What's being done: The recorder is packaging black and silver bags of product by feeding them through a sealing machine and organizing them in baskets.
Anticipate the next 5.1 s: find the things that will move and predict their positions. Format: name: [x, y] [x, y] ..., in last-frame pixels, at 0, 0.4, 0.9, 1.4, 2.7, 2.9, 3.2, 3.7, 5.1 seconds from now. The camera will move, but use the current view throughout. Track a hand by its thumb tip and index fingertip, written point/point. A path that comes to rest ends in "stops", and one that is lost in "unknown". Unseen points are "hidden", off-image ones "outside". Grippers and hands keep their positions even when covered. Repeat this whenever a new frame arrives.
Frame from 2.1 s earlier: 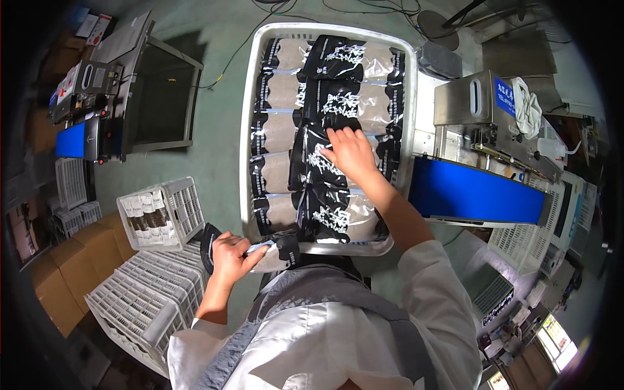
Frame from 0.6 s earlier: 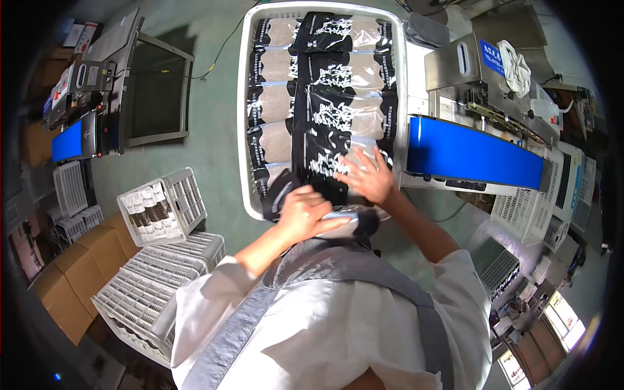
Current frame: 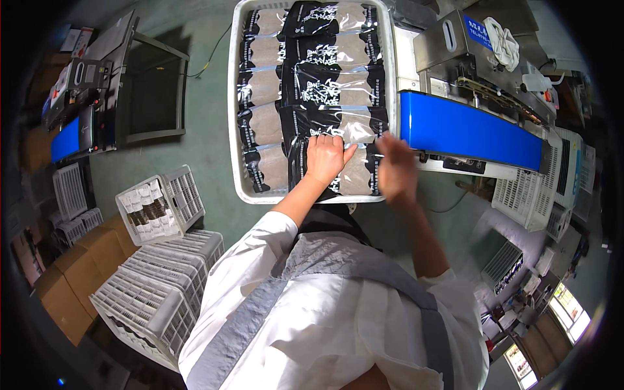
left hand: [352, 146]/[336, 148] [320, 189]/[340, 165] [308, 127]/[311, 108] [313, 88]/[314, 85] [328, 36]/[350, 21] [337, 30]/[360, 13] [338, 16]/outside [353, 63]/[346, 35] [354, 133]/[340, 102]
right hand: [381, 162]/[379, 141] [349, 190]/[344, 164] [350, 159]/[345, 139] [337, 94]/[344, 82] [327, 83]/[330, 60] [334, 86]/[336, 64] [333, 86]/[335, 66] [344, 110]/[349, 87] [390, 215]/[390, 205]

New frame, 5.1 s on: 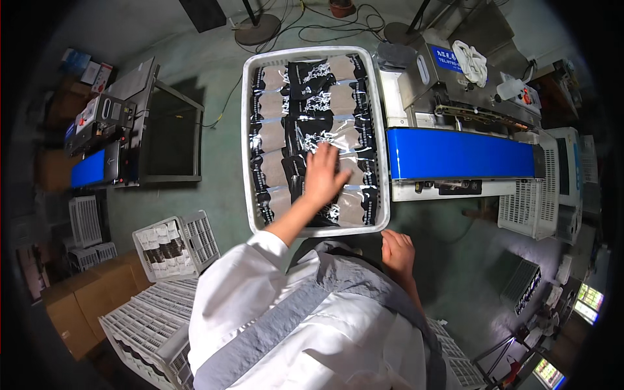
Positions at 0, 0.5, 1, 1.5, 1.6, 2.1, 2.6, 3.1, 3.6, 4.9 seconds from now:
left hand: [348, 172]/[334, 146] [362, 190]/[346, 163] [369, 175]/[346, 144] [371, 167]/[365, 137] [364, 171]/[353, 145] [351, 183]/[345, 160] [428, 253]/[437, 239] [477, 254]/[485, 246] [529, 234]/[536, 231] [499, 154]/[496, 157]
right hand: [386, 240]/[385, 231] [391, 247]/[390, 238] [390, 250]/[389, 242] [364, 242]/[362, 234] [360, 242]/[358, 235] [383, 267]/[384, 261] [439, 297]/[440, 293] [470, 286]/[470, 283] [519, 258]/[519, 256] [529, 228]/[529, 231]

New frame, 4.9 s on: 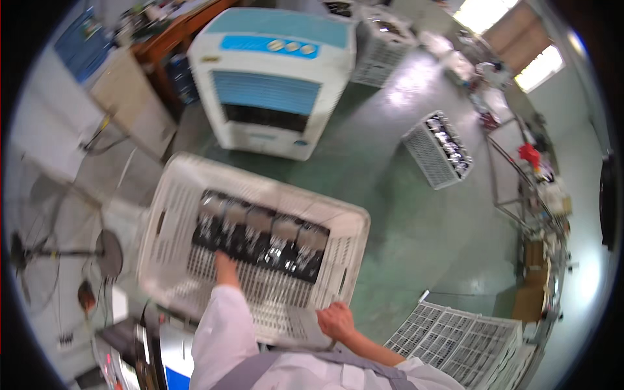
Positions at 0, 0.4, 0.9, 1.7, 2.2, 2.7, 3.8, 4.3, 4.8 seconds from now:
black and silver pouch: [209, 220] [209, 220] [209, 220] [208, 217] [207, 217] [206, 223] [279, 335] [362, 294] [447, 291]
black and silver pouch: [233, 228] [233, 228] [233, 228] [232, 225] [231, 224] [229, 229] [276, 334] [336, 319] [398, 314]
left hand: [218, 244]/[225, 240] [218, 247]/[223, 255] [214, 240]/[217, 256] [213, 240]/[218, 249] [213, 238]/[215, 242] [216, 245]/[215, 240] [279, 306]/[279, 312] [266, 259]/[281, 268] [268, 283]/[262, 279]
right hand: [318, 315]/[324, 318] [325, 319]/[324, 317] [325, 320]/[325, 318] [325, 320]/[323, 318] [324, 318]/[324, 317] [322, 319]/[326, 322] [298, 317]/[294, 307] [376, 308]/[382, 302] [450, 327]/[464, 313]

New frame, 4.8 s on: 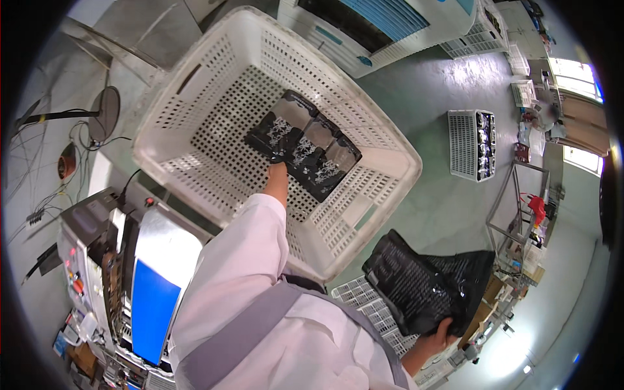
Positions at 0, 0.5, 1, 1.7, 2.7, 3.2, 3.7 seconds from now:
black and silver pouch: [460, 285] [447, 291] [437, 276] [436, 270] [434, 269] [428, 274] [423, 280]
black and silver pouch: [405, 281] [393, 302] [383, 288] [382, 281] [379, 275] [372, 274] [368, 274]
pair of black and silver pouches: [295, 136] [295, 136] [295, 136] [307, 147] [305, 144] [300, 145] [304, 136]
left hand: [289, 191]/[285, 184] [299, 198]/[300, 190] [296, 190]/[294, 190] [285, 185]/[287, 179] [283, 157]/[280, 159] [279, 154]/[277, 156] [279, 157]/[288, 143]
right hand: [445, 318]/[458, 313] [430, 331]/[441, 327] [414, 314]/[425, 308] [414, 307]/[419, 306] [407, 303]/[415, 298] [399, 300]/[405, 297] [395, 300]/[400, 298]

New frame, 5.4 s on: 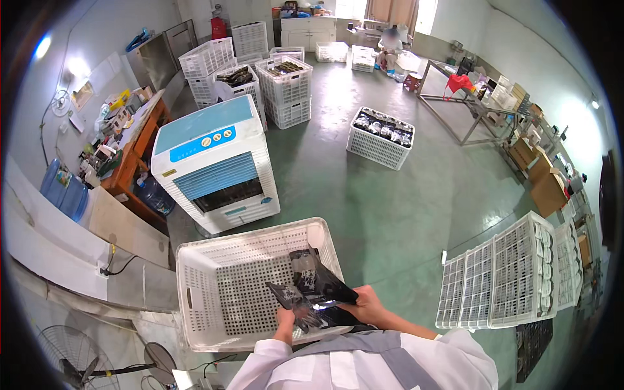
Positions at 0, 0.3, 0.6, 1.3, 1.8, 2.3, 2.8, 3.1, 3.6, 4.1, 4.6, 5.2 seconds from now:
black and silver pouch: [330, 283] [328, 279] [319, 271] [317, 263] [317, 267] [315, 274] [316, 288] [308, 296] [317, 292] [330, 329] [326, 380] outside
black and silver pouch: [330, 312] [329, 309] [319, 301] [309, 290] [302, 284] [305, 291] [309, 304] [318, 298] stops
pair of black and silver pouches: [295, 303] [292, 303] [289, 301] [289, 300] [288, 293] [284, 297] stops
left hand: [293, 305]/[292, 309] [297, 307]/[295, 312] [297, 306]/[294, 311] [297, 314]/[283, 305] [305, 307]/[295, 291] [295, 301]/[295, 293] [298, 309]/[300, 299] [295, 306]/[297, 299] [283, 296]/[288, 291] [314, 344]/[308, 339] outside outside
right hand: [340, 306]/[337, 298] [333, 300]/[332, 294] [320, 293]/[326, 290] [307, 279]/[320, 284] [307, 282]/[309, 283] [312, 280]/[313, 287] [318, 288]/[323, 297] [317, 280]/[320, 292] [333, 268]/[328, 262] [326, 296]/[323, 299] [316, 343]/[302, 342] outside/[293, 389]

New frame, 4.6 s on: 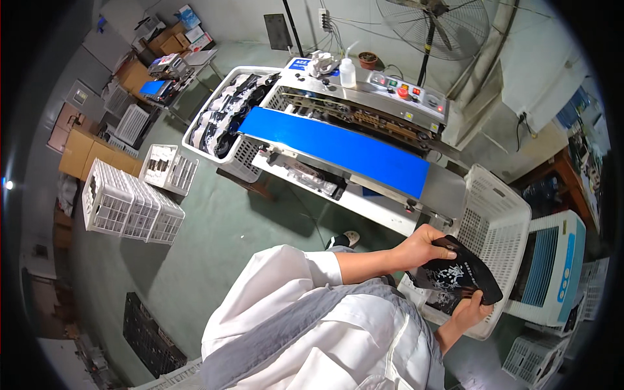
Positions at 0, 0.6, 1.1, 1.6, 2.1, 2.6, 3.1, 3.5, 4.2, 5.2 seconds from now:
black and silver pouch: [451, 276] [432, 225] [434, 247] [448, 302] [438, 303] [448, 310] [454, 314] [439, 306] [441, 304] [441, 217]
left hand: [456, 257]/[459, 252] [423, 192]/[415, 198] [441, 194]/[441, 204] [461, 278]/[453, 279] [455, 295]/[454, 301] [469, 292]/[467, 293] [474, 272]/[471, 273] [449, 302]/[455, 297] [436, 261]/[438, 255] [437, 218]/[436, 218]
right hand: [477, 291]/[484, 281] [463, 252]/[467, 246] [446, 271]/[447, 268] [451, 318]/[454, 319] [441, 307]/[441, 317] [435, 340]/[436, 345] [452, 345]/[452, 347] [454, 306]/[455, 316] [457, 319]/[459, 326] [481, 205]/[480, 204]

